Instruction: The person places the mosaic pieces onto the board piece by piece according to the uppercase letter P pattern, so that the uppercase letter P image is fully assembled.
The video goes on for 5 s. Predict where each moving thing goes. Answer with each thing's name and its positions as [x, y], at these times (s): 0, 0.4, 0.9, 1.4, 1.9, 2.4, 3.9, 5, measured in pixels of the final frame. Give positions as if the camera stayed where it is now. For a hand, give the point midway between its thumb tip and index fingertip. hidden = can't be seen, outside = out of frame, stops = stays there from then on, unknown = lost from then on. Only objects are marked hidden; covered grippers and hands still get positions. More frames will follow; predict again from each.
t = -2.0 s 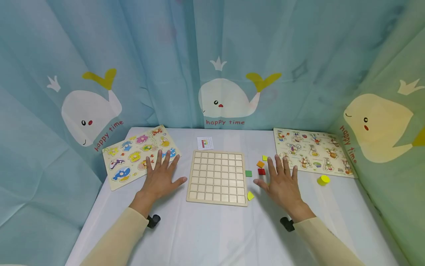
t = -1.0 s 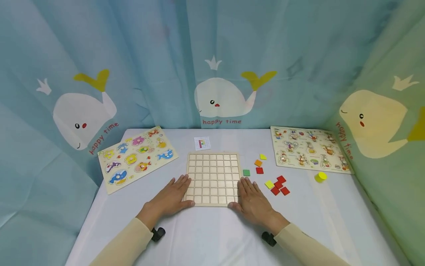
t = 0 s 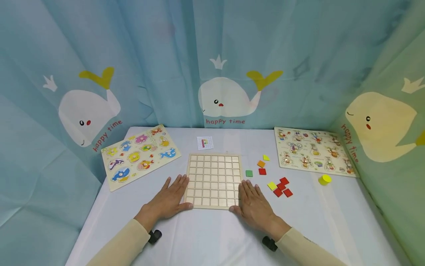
yellow quarter-circle tile: [266, 158] [266, 158] [266, 158] [266, 158] [266, 158] [266, 158] [266, 158] [258, 155]
right hand: [244, 196] [244, 197] [248, 194] [280, 175] [279, 180] [280, 158] [273, 159] [265, 155]

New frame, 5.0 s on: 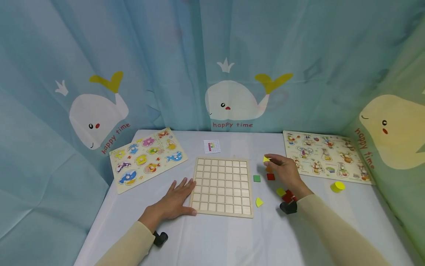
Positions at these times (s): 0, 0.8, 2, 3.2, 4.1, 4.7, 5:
yellow quarter-circle tile: [266, 160] [249, 160] [238, 160] [235, 166] [229, 168] stops
right hand: [273, 159] [258, 160] [246, 160] [243, 165] [237, 168] stops

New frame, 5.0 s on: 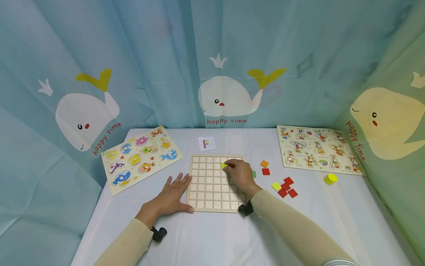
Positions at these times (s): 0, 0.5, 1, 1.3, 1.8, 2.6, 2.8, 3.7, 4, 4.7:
orange square tile: [264, 164] [264, 164] [264, 164] [264, 164] [264, 164] [260, 164] [260, 164] [260, 161] [261, 158] [252, 156]
right hand: [232, 167] [233, 168] [234, 166] [245, 163] [276, 159] [269, 163] [269, 165] [269, 163] [270, 160] [261, 156]

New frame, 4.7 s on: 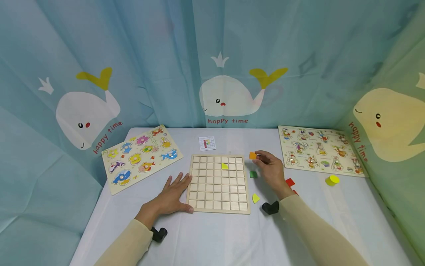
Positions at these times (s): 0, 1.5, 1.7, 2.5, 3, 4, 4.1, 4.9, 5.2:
orange square tile: [253, 156] [219, 158] [219, 160] [219, 164] stops
right hand: [262, 156] [229, 158] [229, 160] [228, 164] [226, 166] [226, 166] [226, 166] [234, 157] [244, 153]

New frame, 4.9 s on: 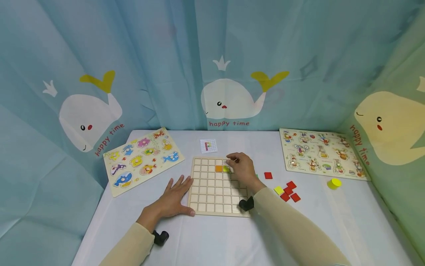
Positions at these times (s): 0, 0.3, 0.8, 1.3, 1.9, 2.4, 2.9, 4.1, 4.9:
red square tile: [296, 197] [296, 197] [296, 197] [296, 197] [296, 197] [293, 198] [300, 193] [270, 172] [222, 160]
right hand: [235, 159] [245, 156] [272, 158] [299, 178] [304, 200] [304, 199] [309, 195] [279, 173] [232, 161]

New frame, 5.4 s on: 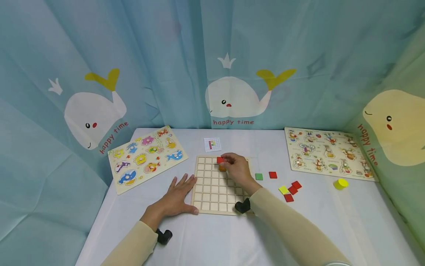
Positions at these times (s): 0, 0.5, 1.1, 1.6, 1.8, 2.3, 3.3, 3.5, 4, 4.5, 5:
red square tile: [220, 160] [218, 163] [215, 166] stops
right hand: [229, 161] [227, 164] [223, 166] [224, 167] [224, 166] [224, 167] [230, 160] [238, 159] [275, 166] [285, 173] [282, 176]

